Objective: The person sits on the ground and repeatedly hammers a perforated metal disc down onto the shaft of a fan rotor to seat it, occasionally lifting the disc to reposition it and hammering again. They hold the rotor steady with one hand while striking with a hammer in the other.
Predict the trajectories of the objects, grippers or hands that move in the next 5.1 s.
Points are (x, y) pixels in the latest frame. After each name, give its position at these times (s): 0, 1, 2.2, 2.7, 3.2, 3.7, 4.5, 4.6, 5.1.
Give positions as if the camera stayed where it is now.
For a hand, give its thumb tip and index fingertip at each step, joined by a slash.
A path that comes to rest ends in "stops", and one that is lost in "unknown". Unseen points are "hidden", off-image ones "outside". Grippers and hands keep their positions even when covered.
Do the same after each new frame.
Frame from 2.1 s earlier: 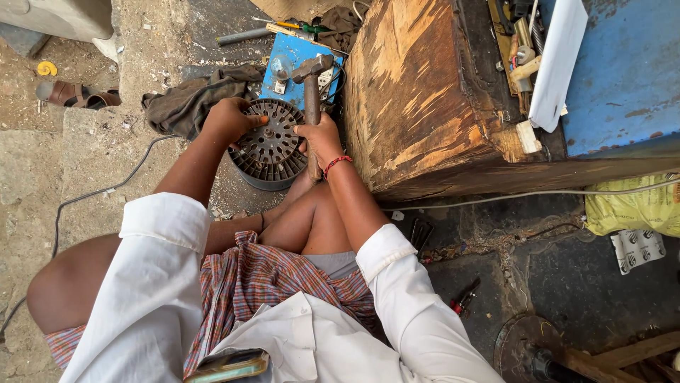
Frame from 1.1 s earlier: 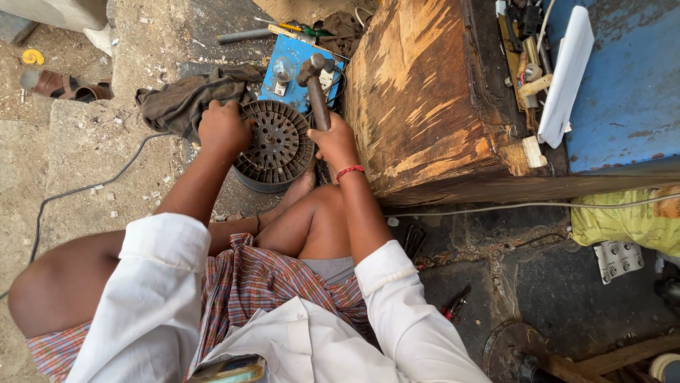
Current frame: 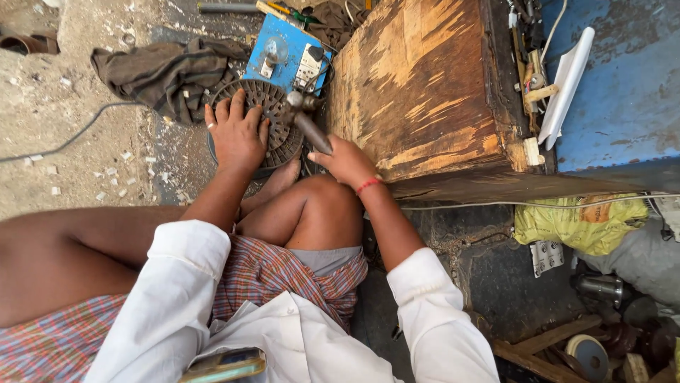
hammer with wooden handle: (313, 131) (316, 129) (321, 118) (320, 122) (326, 119) (339, 129) (301, 136) (291, 141) (270, 179)
perforated metal disc with shaft: (258, 118) (257, 119) (256, 119) (254, 120) (255, 120) (255, 118) (220, 133) (218, 140) (224, 160)
left hand: (265, 123)/(259, 109) (264, 123)/(255, 110) (265, 123)/(257, 110) (262, 126)/(254, 110) (263, 120)/(255, 107) (262, 118)/(257, 109) (205, 132)/(219, 116) (197, 136)/(225, 121) (195, 151)/(238, 137)
right hand: (311, 150)/(327, 148) (313, 144)/(329, 144) (308, 145)/(325, 145) (308, 143)/(325, 148) (307, 137)/(320, 144) (318, 142)/(321, 152) (297, 155)/(315, 155) (293, 158)/(312, 152) (271, 179)/(281, 168)

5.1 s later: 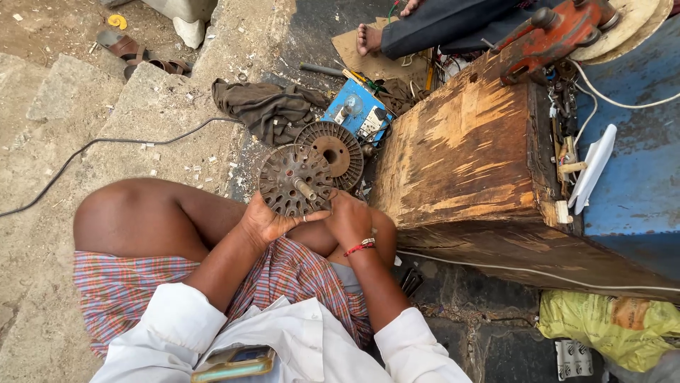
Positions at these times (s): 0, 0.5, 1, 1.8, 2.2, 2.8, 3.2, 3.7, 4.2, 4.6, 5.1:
hammer with wooden handle: (329, 202) (328, 213) (326, 224) (317, 215) (317, 215) (317, 215) (317, 215) (317, 215) (317, 215) (303, 210) (319, 207)
perforated metal disc with shaft: (294, 181) (302, 186) (302, 190) (308, 195) (307, 190) (315, 167) (324, 149) (319, 155) (318, 154) (322, 157) (328, 156)
left hand: (277, 168)/(309, 166) (284, 177)/(317, 177) (287, 179)/(314, 184) (275, 170)/(307, 180) (296, 181)/(309, 181) (305, 149)/(311, 158) (321, 139)/(311, 125) (314, 147)/(302, 138) (307, 160)/(295, 133) (317, 191)/(325, 134) (325, 190)/(330, 130)
right hand: (321, 208)/(331, 201) (296, 199)/(314, 184) (320, 187)/(326, 179) (335, 169)/(327, 168) (338, 170)/(332, 168) (344, 161)/(339, 161) (349, 151)/(345, 150) (340, 160)/(337, 162) (337, 177)/(340, 180) (285, 220)/(288, 215) (320, 238)/(320, 222)

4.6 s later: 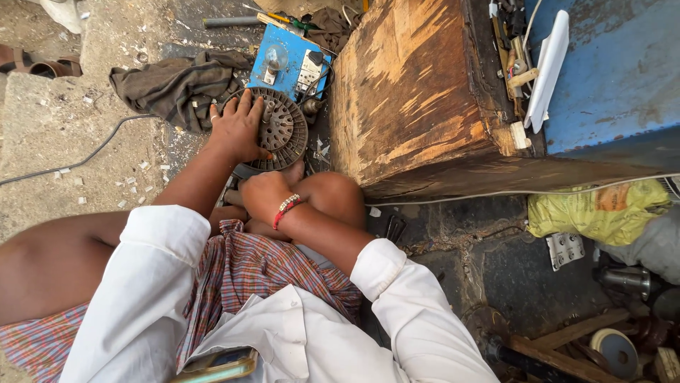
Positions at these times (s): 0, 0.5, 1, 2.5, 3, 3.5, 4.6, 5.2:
hammer with wooden handle: (244, 198) (255, 193) (335, 129) (329, 101) (321, 115) (332, 106) (318, 118) (341, 118)
left hand: (270, 162)/(259, 96) (277, 159)/(262, 90) (281, 153)/(253, 93) (292, 149)/(260, 94) (291, 153)/(258, 98) (291, 149)/(257, 95) (289, 151)/(257, 97) (290, 139)/(266, 97)
right hand: (247, 202)/(248, 197) (287, 212)/(282, 195) (345, 162)/(358, 144) (321, 126)/(337, 132) (318, 135)/(333, 142) (322, 129)/(332, 139) (321, 126)/(332, 139) (334, 125)/(338, 141)

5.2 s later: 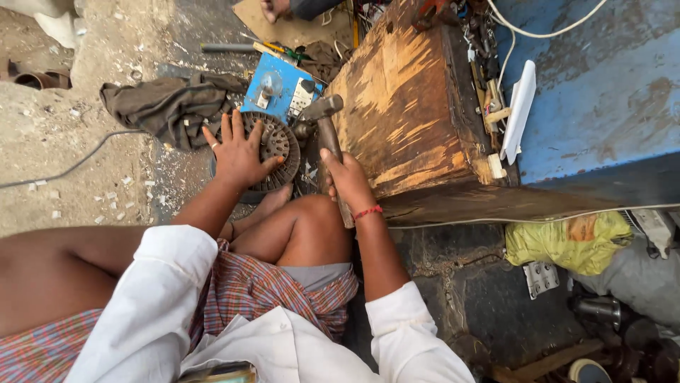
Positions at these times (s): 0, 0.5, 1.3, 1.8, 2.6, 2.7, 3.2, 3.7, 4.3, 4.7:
hammer with wooden handle: (330, 144) (326, 168) (276, 160) stops
perforated metal disc with shaft: (259, 143) (257, 123) (241, 58) (302, 18) outside outside outside outside outside outside
left hand: (279, 162)/(257, 121) (259, 121)/(251, 120) (213, 34)/(236, 44) (269, 28)/outside (151, 150)/(141, 144) (151, 151)/(144, 145) (159, 155)/(150, 151) (167, 152)/(157, 151) (171, 158)/(161, 157) (171, 164)/(162, 159)
right hand: (323, 150)/(326, 166) (321, 176)/(322, 186) (283, 124)/(284, 116) (337, 52)/(326, 34) outside outside outside outside outside outside

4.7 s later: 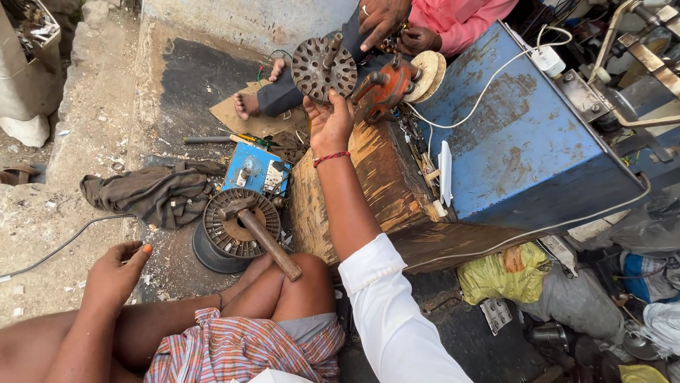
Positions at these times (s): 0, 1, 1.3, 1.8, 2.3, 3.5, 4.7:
perforated metal disc with shaft: (324, 69) (236, 255) (232, 261) (235, 269) (238, 272) (223, 273) (201, 276)
left hand: (150, 246)/(138, 243) (207, 251)/(211, 234) (206, 256)/(210, 237) (209, 259)/(218, 242) (214, 264)/(221, 246) (190, 261)/(200, 260) (176, 253)/(174, 262)
right hand: (335, 92)/(331, 86) (262, 282)/(256, 249) (283, 246)/(286, 217) (255, 269)/(251, 242) (259, 263)/(257, 245) (244, 260)/(243, 255) (254, 235)/(259, 215)

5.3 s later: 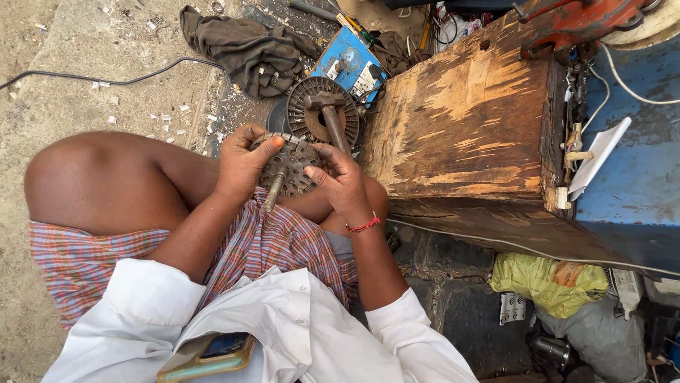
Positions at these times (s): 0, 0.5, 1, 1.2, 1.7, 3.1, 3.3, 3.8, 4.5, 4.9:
hammer with wooden handle: (335, 129) (335, 129) (335, 129) (335, 129) (335, 129) (325, 122) (368, 120) (375, 140) (359, 136) (377, 126)
perforated metal disc with shaft: (285, 166) (291, 170) (292, 176) (293, 177) (293, 179) (293, 118) (304, 114) (312, 119) stops
left hand: (280, 140)/(270, 142) (294, 154)/(284, 151) (296, 160)/(286, 155) (297, 161)/(288, 156) (295, 150)/(286, 152) (288, 117)/(286, 105) (301, 110)/(300, 97) (319, 118)/(318, 107) (322, 129)/(316, 96) (324, 128)/(317, 96)
right hand: (309, 169)/(312, 147) (318, 176)/(319, 158) (316, 177)/(315, 163) (317, 178)/(316, 165) (329, 167)/(316, 158) (320, 146)/(329, 127) (351, 141)/(358, 126) (360, 159)/(360, 146) (355, 162)/(355, 158) (368, 146)/(370, 154)

